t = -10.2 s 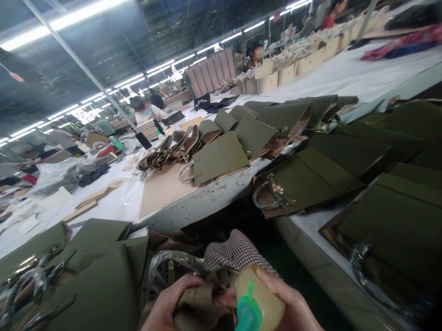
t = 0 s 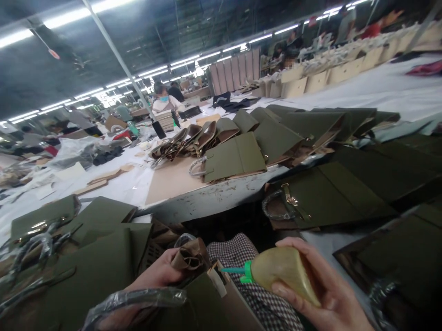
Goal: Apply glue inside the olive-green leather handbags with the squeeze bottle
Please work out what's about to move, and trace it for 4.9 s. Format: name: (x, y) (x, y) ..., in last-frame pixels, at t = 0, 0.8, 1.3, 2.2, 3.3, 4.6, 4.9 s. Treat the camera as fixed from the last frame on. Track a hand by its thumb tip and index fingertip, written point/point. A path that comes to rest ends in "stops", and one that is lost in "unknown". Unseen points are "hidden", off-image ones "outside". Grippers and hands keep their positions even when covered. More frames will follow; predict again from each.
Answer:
yellow glue squeeze bottle with green nozzle: (280, 272) (289, 261) (285, 270) (276, 265) (318, 319) (317, 323) (298, 287)
olive-green handbag with brown lining: (193, 302) (200, 302) (197, 310) (196, 317) outside outside (177, 326)
left hand: (199, 274)/(200, 265) (198, 277)/(214, 261) (198, 277)/(214, 262) (197, 282)/(210, 268) (199, 286)/(211, 269) (195, 295)/(203, 268) (194, 285)/(201, 270)
right hand: (272, 273)/(276, 247) (275, 259)/(280, 240) (275, 272)/(277, 245) (269, 269)/(275, 244) (301, 319)/(300, 283) (303, 310)/(304, 306) (299, 276)/(287, 264)

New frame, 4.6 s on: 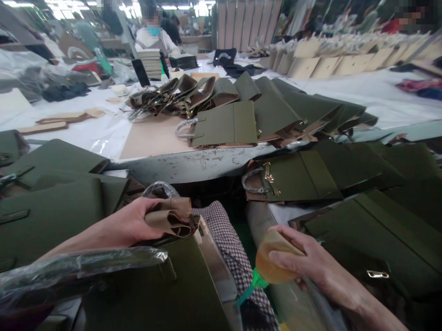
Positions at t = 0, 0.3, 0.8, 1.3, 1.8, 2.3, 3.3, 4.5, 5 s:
yellow glue squeeze bottle with green nozzle: (276, 258) (265, 237) (256, 227) (266, 234) (257, 224) (261, 217) (255, 222) (246, 229) (245, 229)
olive-green handbag with brown lining: (162, 279) (155, 260) (168, 249) (169, 252) (177, 250) (177, 247) (168, 245) (169, 256) (169, 257)
left hand: (175, 237)/(185, 218) (174, 230)/(182, 220) (181, 215)/(186, 206) (181, 221)/(187, 211) (178, 228)/(185, 217) (182, 231)/(187, 219) (182, 211)/(186, 204) (185, 215)/(188, 209) (184, 215)/(189, 207)
right hand: (269, 250)/(267, 249) (269, 229)/(259, 221) (267, 215)/(253, 215) (283, 216)/(257, 216) (280, 210)/(245, 214) (283, 206)/(252, 205) (256, 225)/(251, 208) (243, 229)/(248, 217) (240, 233)/(245, 216)

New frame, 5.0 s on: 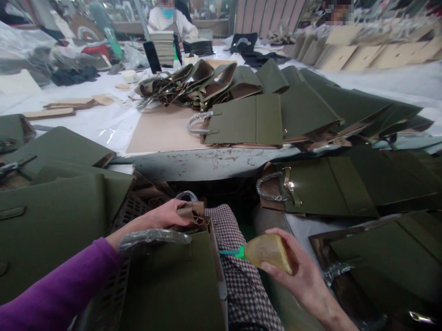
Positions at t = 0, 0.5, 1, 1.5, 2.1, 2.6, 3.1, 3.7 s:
yellow glue squeeze bottle with green nozzle: (267, 253) (261, 253) (261, 263) (262, 276) (294, 265) (272, 265) (265, 271) (267, 277)
olive-green handbag with brown lining: (175, 275) (174, 277) (173, 280) (172, 285) (158, 265) (174, 281) (172, 286) (171, 292)
right hand: (262, 259)/(267, 235) (254, 260)/(258, 236) (256, 271)/(257, 245) (257, 290)/(253, 260) (297, 263)/(289, 246) (266, 269)/(269, 247) (259, 279)/(259, 255) (261, 286)/(262, 261)

